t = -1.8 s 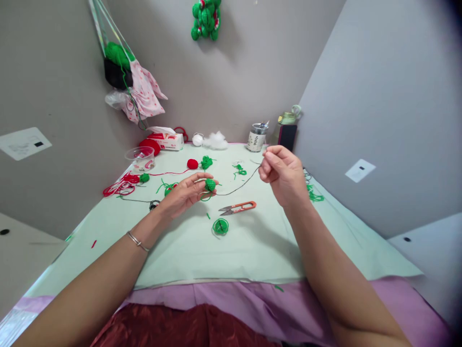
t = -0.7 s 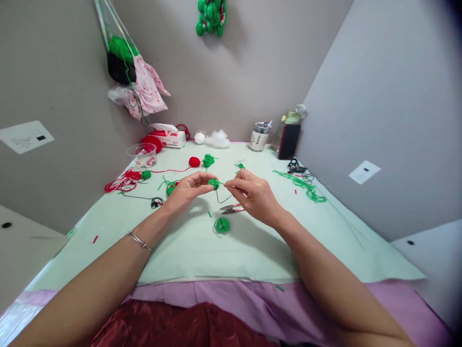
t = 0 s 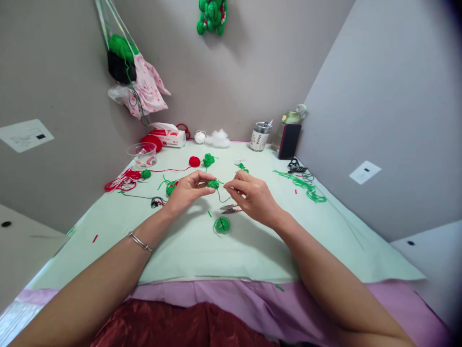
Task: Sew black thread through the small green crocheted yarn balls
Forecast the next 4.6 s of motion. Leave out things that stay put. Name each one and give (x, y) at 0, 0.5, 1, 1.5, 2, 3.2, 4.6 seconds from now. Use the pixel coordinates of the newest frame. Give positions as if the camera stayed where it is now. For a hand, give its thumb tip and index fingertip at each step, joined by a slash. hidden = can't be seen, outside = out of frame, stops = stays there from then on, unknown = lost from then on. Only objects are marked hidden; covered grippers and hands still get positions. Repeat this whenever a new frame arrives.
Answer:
needle with black thread: (223, 185) (222, 186) (223, 188) (219, 195) (271, 163) (250, 232) (218, 191)
left hand: (218, 189)/(215, 181) (218, 191)/(215, 182) (221, 193)/(217, 185) (222, 197)/(220, 194) (214, 189)/(211, 185) (214, 185)/(212, 172) (215, 183)/(212, 173)
right hand: (230, 188)/(224, 191) (227, 187)/(223, 190) (225, 188)/(225, 191) (221, 191)/(215, 194) (293, 141)/(288, 150) (259, 230)/(256, 230) (218, 191)/(220, 195)

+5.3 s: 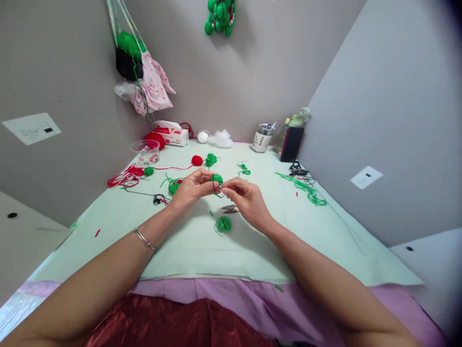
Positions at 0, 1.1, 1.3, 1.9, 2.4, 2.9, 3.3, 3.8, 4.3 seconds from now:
small green crocheted ball: (217, 180) (216, 181) (215, 180) (217, 182) (218, 188) (220, 194) (221, 187) (214, 179) (216, 179)
needle with black thread: (222, 188) (221, 188) (220, 187) (221, 188) (223, 191) (264, 167) (248, 173) (246, 186) (223, 187)
left hand: (220, 183)/(215, 177) (220, 183)/(214, 182) (219, 182)/(213, 182) (222, 186)/(214, 181) (222, 194)/(225, 185) (222, 200)/(227, 193) (222, 191)/(226, 182) (211, 176)/(219, 173) (215, 181)/(218, 173)
right hand: (222, 189)/(221, 193) (221, 189)/(221, 189) (222, 189)/(219, 189) (220, 186)/(225, 190) (224, 188)/(224, 191) (266, 153)/(269, 162) (256, 163)/(256, 165) (251, 174)/(249, 178) (226, 189)/(225, 193)

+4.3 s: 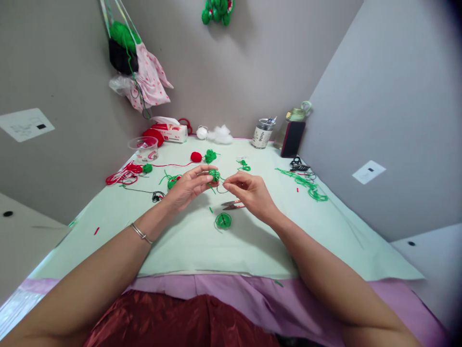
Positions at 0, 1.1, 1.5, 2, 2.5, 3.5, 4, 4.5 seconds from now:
small green crocheted ball: (214, 175) (215, 178) (214, 177) (215, 177) (212, 176) (213, 178) (216, 179) (218, 185)
left hand: (214, 177)/(217, 169) (216, 178)/(217, 172) (217, 179)/(214, 171) (217, 180)/(210, 174) (216, 178)/(208, 172) (217, 182)/(210, 174) (219, 184)/(213, 176) (223, 191)/(221, 182)

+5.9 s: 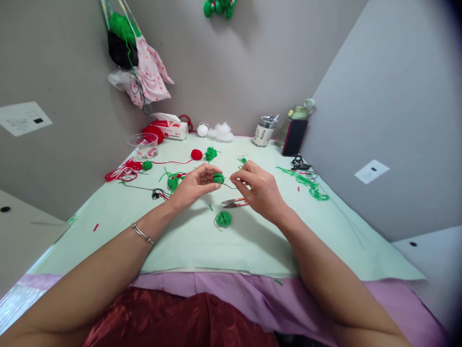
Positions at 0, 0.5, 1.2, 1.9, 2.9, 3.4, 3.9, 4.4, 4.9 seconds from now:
right hand: (235, 178)/(231, 184) (230, 181)/(230, 183) (227, 182)/(227, 184) (237, 171)/(237, 176) (234, 180)/(230, 185) (229, 184)/(229, 186) (229, 184)/(227, 185) (223, 186)/(228, 188) (222, 186)/(226, 183)

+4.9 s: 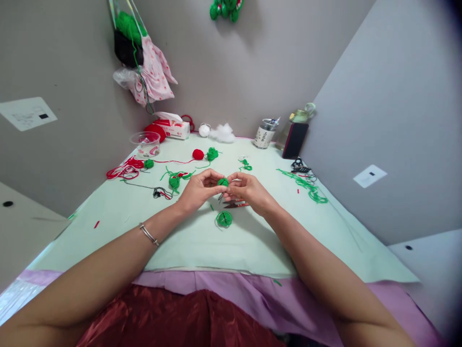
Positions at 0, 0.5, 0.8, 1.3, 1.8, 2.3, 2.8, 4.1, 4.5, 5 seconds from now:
small green crocheted ball: (223, 183) (226, 189) (227, 195) (223, 190) (226, 188) (213, 177) (214, 179) (216, 187) (207, 184) (183, 179)
needle with black thread: (227, 187) (235, 175) (238, 183) (238, 179) (236, 184) (226, 183) (222, 182) (229, 179) (220, 179) (220, 174)
orange thread snips: (239, 202) (239, 202) (239, 202) (239, 202) (239, 202) (242, 203) (244, 185) (256, 204) stops
left hand: (230, 189)/(222, 182) (231, 193)/(228, 189) (229, 192)/(231, 189) (225, 182)/(230, 186) (224, 187)/(230, 186) (213, 176)/(219, 173) (217, 187)/(222, 169) (218, 195)/(226, 175) (210, 188)/(217, 165) (185, 159)/(183, 154)
right hand: (224, 186)/(227, 184) (239, 169)/(239, 171) (243, 165)/(248, 172) (239, 171)/(239, 175) (235, 174)/(236, 178) (246, 209)/(241, 204) (240, 183)/(235, 191) (236, 179)/(232, 178) (229, 183)/(224, 186) (234, 178)/(226, 176)

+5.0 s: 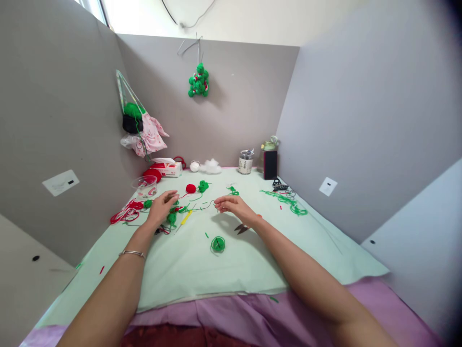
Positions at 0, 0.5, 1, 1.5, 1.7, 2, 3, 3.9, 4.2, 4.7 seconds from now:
small green crocheted ball: (179, 214) (161, 213) stops
small green crocheted ball: (218, 245) (218, 245) (218, 245) (218, 245) (218, 245) (218, 245) (192, 219) (199, 202) (206, 207) (205, 207)
needle with black thread: (210, 204) (213, 207) (215, 208) (215, 206) (213, 211) (220, 212) (230, 204) (223, 208) (215, 209) (214, 210)
left hand: (179, 195)/(178, 192) (210, 206)/(214, 204) (213, 212)/(216, 216) (213, 213)/(216, 212) (217, 220)/(218, 224) (219, 236)/(220, 230) (198, 211)/(201, 211) (201, 201)/(200, 197) (207, 205)/(208, 204) (208, 205)/(208, 206)
right hand: (221, 205)/(215, 205) (217, 202)/(214, 203) (219, 197)/(216, 198) (218, 201)/(215, 200) (214, 204)/(211, 206) (221, 196)/(218, 199) (231, 188)/(230, 190) (222, 196)/(226, 202) (215, 205)/(216, 209) (216, 208)/(215, 212)

